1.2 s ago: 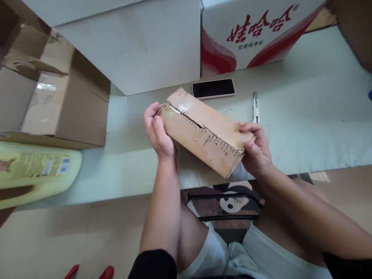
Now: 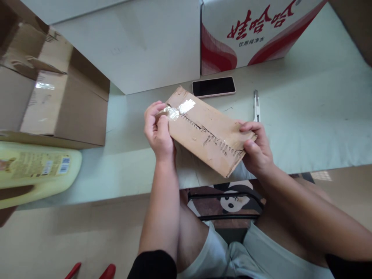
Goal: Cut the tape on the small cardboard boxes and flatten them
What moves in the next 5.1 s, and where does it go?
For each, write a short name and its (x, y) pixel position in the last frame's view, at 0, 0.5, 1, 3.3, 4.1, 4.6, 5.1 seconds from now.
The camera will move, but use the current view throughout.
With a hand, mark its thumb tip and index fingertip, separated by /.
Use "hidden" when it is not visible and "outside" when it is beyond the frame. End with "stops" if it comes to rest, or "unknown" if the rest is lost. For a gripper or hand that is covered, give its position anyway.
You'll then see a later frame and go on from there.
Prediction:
small brown cardboard box: (206, 131) (206, 131) (206, 131) (202, 96) (223, 108) (204, 127) (199, 128)
left hand: (163, 117)/(164, 109) (163, 117)/(170, 109) (163, 116)/(173, 110) unknown
right hand: (245, 142)/(240, 132) (245, 144)/(240, 133) (243, 144)/(240, 132) (228, 154)/(230, 121) (265, 135)/(251, 116) (242, 144)/(230, 135) (243, 130)/(240, 119)

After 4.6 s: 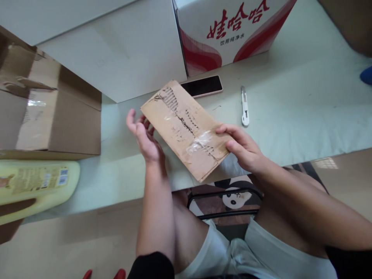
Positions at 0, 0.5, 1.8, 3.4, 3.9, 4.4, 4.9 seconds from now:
white utility knife: (245, 107) (245, 107) (238, 186) (245, 160) (249, 163) (245, 161) (241, 160)
right hand: (224, 144)/(214, 135) (230, 128)/(228, 118) (235, 193)/(231, 202) (249, 170)/(249, 179) (253, 171)/(253, 180) unknown

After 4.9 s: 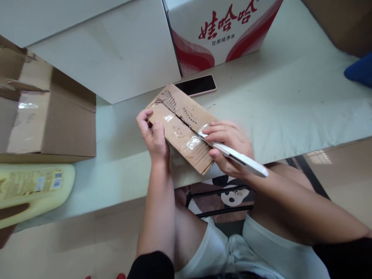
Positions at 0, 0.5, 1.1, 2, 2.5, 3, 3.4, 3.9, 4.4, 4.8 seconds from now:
small brown cardboard box: (184, 128) (185, 128) (186, 128) (186, 128) (187, 127) (186, 128) (191, 121) (192, 124) (191, 127) (174, 140)
white utility knife: (232, 154) (246, 150) (240, 153) (243, 152) (260, 139) (262, 148) (255, 174) (297, 122) (268, 104) (230, 123)
left hand: (158, 122)/(150, 113) (158, 122)/(151, 112) (158, 122)/(151, 113) (158, 121)/(151, 113) (158, 121)/(151, 113) (155, 123)/(148, 113) (152, 121)/(138, 110) (152, 122)/(142, 111) (153, 119)/(143, 109) (135, 122)/(132, 118)
right hand: (206, 155)/(203, 144) (228, 153)/(215, 145) (217, 155)/(211, 145) (219, 154)/(212, 146) (238, 140)/(223, 141) (240, 153)/(225, 147) (231, 170)/(222, 161) (319, 108)/(277, 104) (274, 90)/(256, 97) (222, 121)/(222, 115)

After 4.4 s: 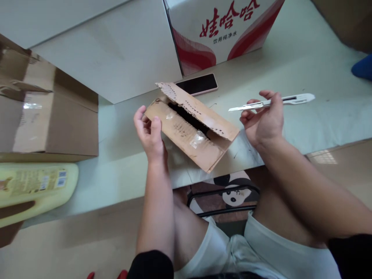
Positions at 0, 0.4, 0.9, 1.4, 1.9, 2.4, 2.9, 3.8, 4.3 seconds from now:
small brown cardboard box: (191, 126) (174, 140) (168, 144) (178, 142) stops
white utility knife: (271, 103) (232, 122) (221, 127) (229, 121) (261, 112) (248, 119) (248, 128) (249, 128) (241, 122)
left hand: (154, 118)/(144, 109) (137, 121)/(134, 117) (132, 123)/(137, 122) (145, 127)/(143, 128) (118, 129)/(119, 128) (166, 150)/(167, 139) (204, 151)/(205, 146) (205, 144)/(207, 151) (175, 132)/(183, 134)
right hand: (277, 89)/(258, 96) (224, 121)/(224, 115) (220, 130)/(213, 121) (220, 123)/(220, 115) (275, 92)/(249, 109) (242, 119)/(234, 119) (238, 131)/(226, 136) (237, 130)/(226, 134) (236, 117)/(229, 126)

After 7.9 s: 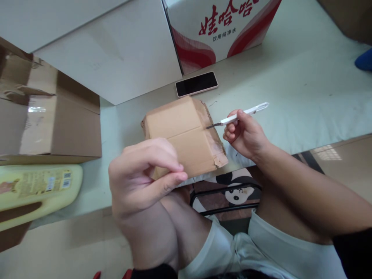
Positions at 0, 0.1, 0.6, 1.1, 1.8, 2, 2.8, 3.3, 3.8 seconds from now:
small brown cardboard box: (184, 137) (184, 137) (184, 137) (184, 137) (184, 137) (185, 143) (173, 118) (174, 117) (183, 114)
white utility knife: (238, 115) (238, 116) (238, 116) (239, 117) (230, 126) (230, 129) (232, 123) (232, 110) hidden
left hand: (197, 181)/(182, 179) (196, 189)/(175, 185) (213, 206)/(191, 199) (225, 224)/(232, 227) (131, 125)/(134, 132) (148, 129)/(148, 139) (140, 130)/(139, 128) (142, 129)/(152, 126) (139, 126)/(148, 125)
right hand: (234, 108)/(232, 120) (235, 107)/(232, 120) (237, 107)/(232, 120) (236, 104)/(233, 120) (216, 134)/(221, 122) (213, 139)/(220, 122) (230, 128)/(223, 114) (211, 147)/(205, 126) (211, 140)/(216, 113)

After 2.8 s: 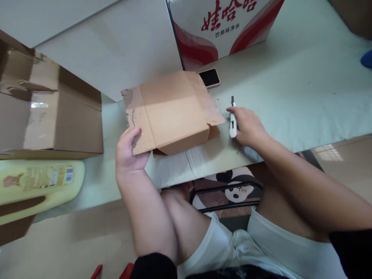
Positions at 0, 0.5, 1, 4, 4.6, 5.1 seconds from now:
small brown cardboard box: (174, 113) (176, 112) (185, 110) (198, 133) (206, 143) (177, 105)
white utility knife: (233, 120) (234, 108) hidden hidden hidden hidden
left hand: (141, 127)/(141, 124) (143, 126)/(153, 123) (141, 122)/(149, 121) (156, 132)/(161, 125) (172, 133)/(171, 126) (129, 122)/(132, 117)
right hand: (231, 126)/(225, 111) (211, 144)/(206, 124) (212, 137)/(218, 110) (227, 115)/(232, 109) (234, 111)/(223, 102) (245, 100)/(232, 103)

